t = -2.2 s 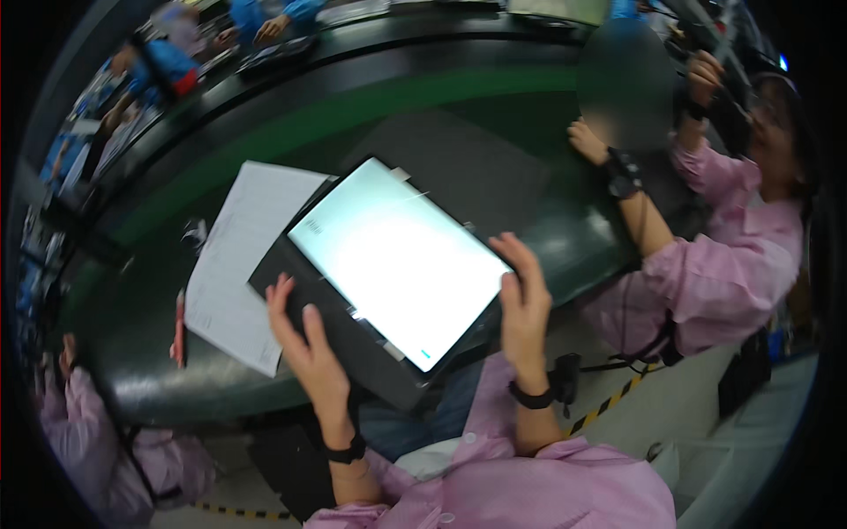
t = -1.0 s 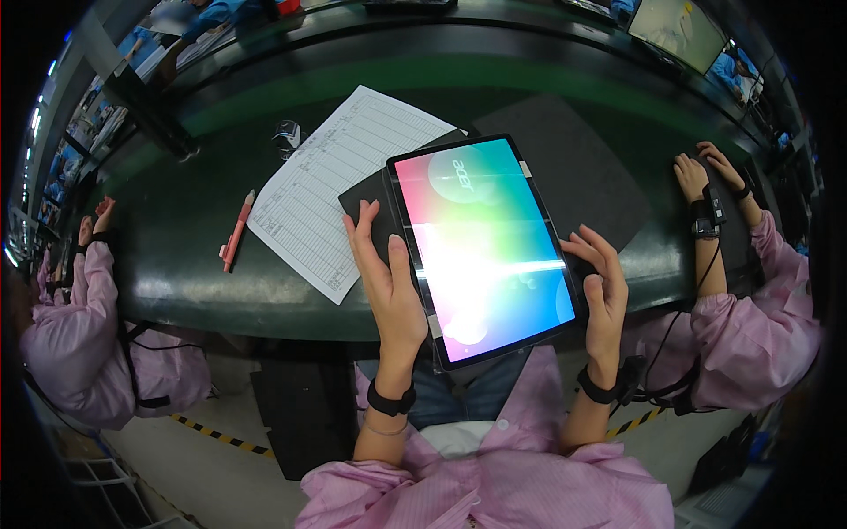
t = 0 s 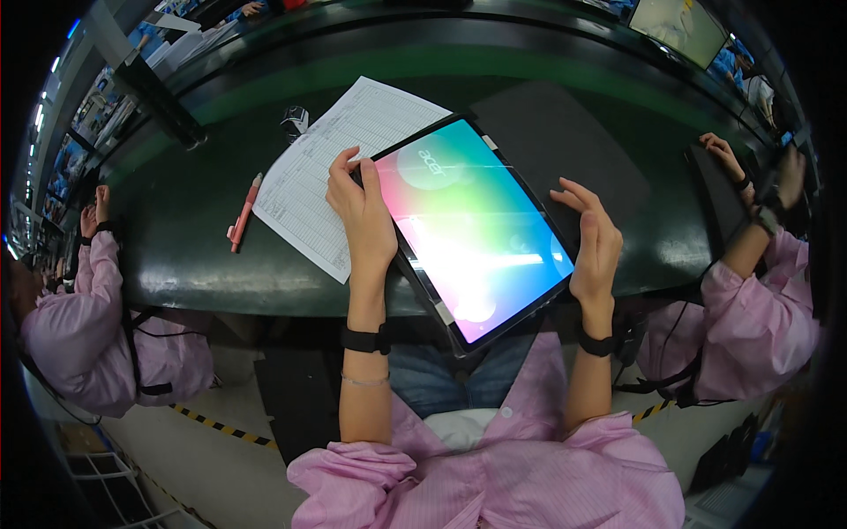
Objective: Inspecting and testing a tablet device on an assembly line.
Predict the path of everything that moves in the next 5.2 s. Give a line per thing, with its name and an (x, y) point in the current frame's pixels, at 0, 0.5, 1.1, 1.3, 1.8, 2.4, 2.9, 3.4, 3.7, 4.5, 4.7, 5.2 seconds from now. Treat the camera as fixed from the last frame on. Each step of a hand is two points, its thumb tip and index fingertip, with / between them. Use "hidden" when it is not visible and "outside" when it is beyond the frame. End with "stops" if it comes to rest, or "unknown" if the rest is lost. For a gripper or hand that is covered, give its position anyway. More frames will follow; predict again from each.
black tablet: (470, 230) (467, 229) (467, 230) (461, 233) (459, 228) (452, 216) (452, 216) (463, 224) (461, 223) stops
left hand: (368, 162)/(357, 154) (349, 195)/(331, 176) (366, 183)/(341, 164) (356, 188)/(332, 167) (368, 197)/(330, 170) (376, 226)/(341, 190) (381, 230)/(345, 194) (377, 227)/(345, 190) (376, 227)/(344, 191) (383, 225)/(353, 190) stops
right hand: (588, 207)/(567, 185) (632, 202)/(606, 179) (623, 210)/(594, 193) (620, 208)/(589, 194) (606, 208)/(586, 191) (512, 171)/(497, 168) (509, 183)/(492, 190) (568, 313)/(541, 299) (551, 320)/(532, 310) (466, 176)/(457, 170) (457, 160)/(455, 159) (449, 129)/(449, 132)

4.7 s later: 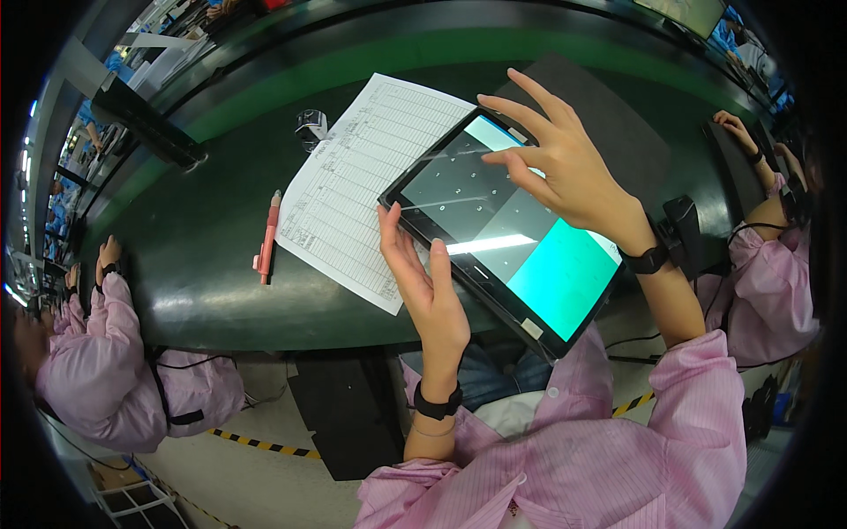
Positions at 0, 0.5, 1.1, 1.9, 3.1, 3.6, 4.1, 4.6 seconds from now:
black tablet: (503, 227) (507, 228) (509, 226) hidden outside stops
dark gray foam mat: (598, 126) (598, 126) (598, 126) (598, 126) (598, 126) outside outside (647, 100)
right hand: (508, 163)/(501, 160) (497, 130)/(491, 130) (611, 326)/(596, 315) (635, 309)/(630, 301) (444, 74)/(465, 78) (494, 0)/outside (542, 7)/(545, 16) (683, 141)/(678, 143)

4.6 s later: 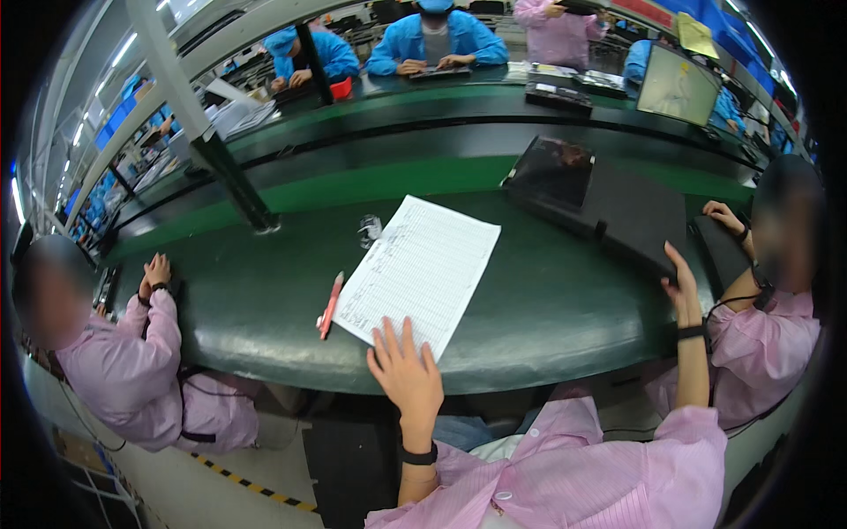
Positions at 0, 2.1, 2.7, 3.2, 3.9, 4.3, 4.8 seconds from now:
black tablet: (551, 173) (538, 291) (530, 296) stops
dark gray foam mat: (635, 216) (622, 275) stops
left hand: (426, 347)/(406, 321) (495, 325)/(475, 292) (476, 369)/(453, 330) (412, 381)/(393, 349) (441, 359)/(403, 337) outside unknown
right hand: (667, 245)/(664, 247) (648, 313)/(671, 301) (637, 299)/(655, 283) (617, 296)/(625, 279) (614, 289)/(618, 277) (615, 290)/(619, 277) (612, 296)/(615, 285)

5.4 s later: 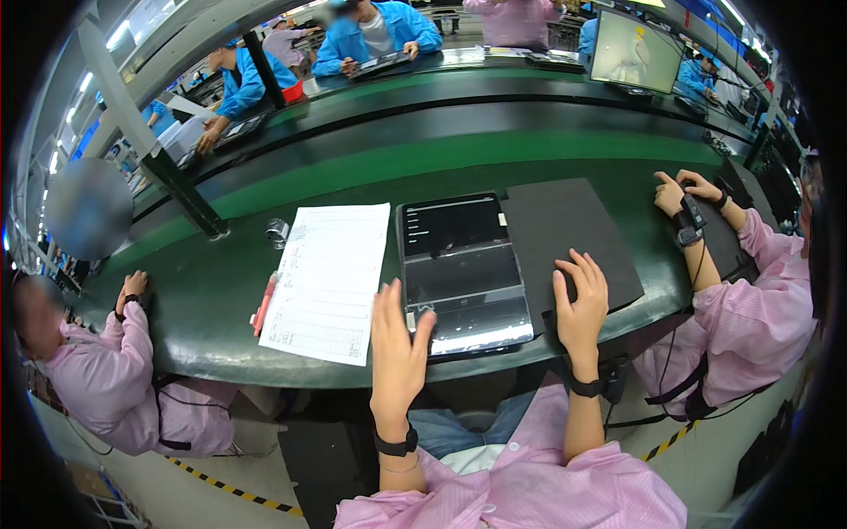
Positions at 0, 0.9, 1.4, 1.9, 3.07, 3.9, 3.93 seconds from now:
left hand: (428, 318)/(395, 285) (396, 316)/(393, 290) stops

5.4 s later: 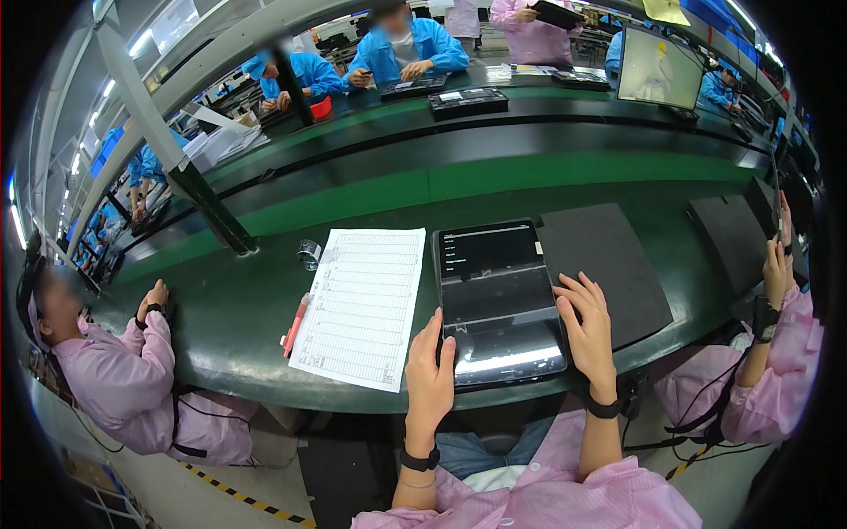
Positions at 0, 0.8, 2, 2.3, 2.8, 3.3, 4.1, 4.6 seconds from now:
left hand: (450, 340)/(438, 313) (450, 340)/(437, 313) (452, 340)/(437, 313) (460, 334)/(442, 307) (462, 335)/(442, 307) (462, 347)/(441, 313) (463, 352)/(440, 314) (463, 343)/(440, 310)

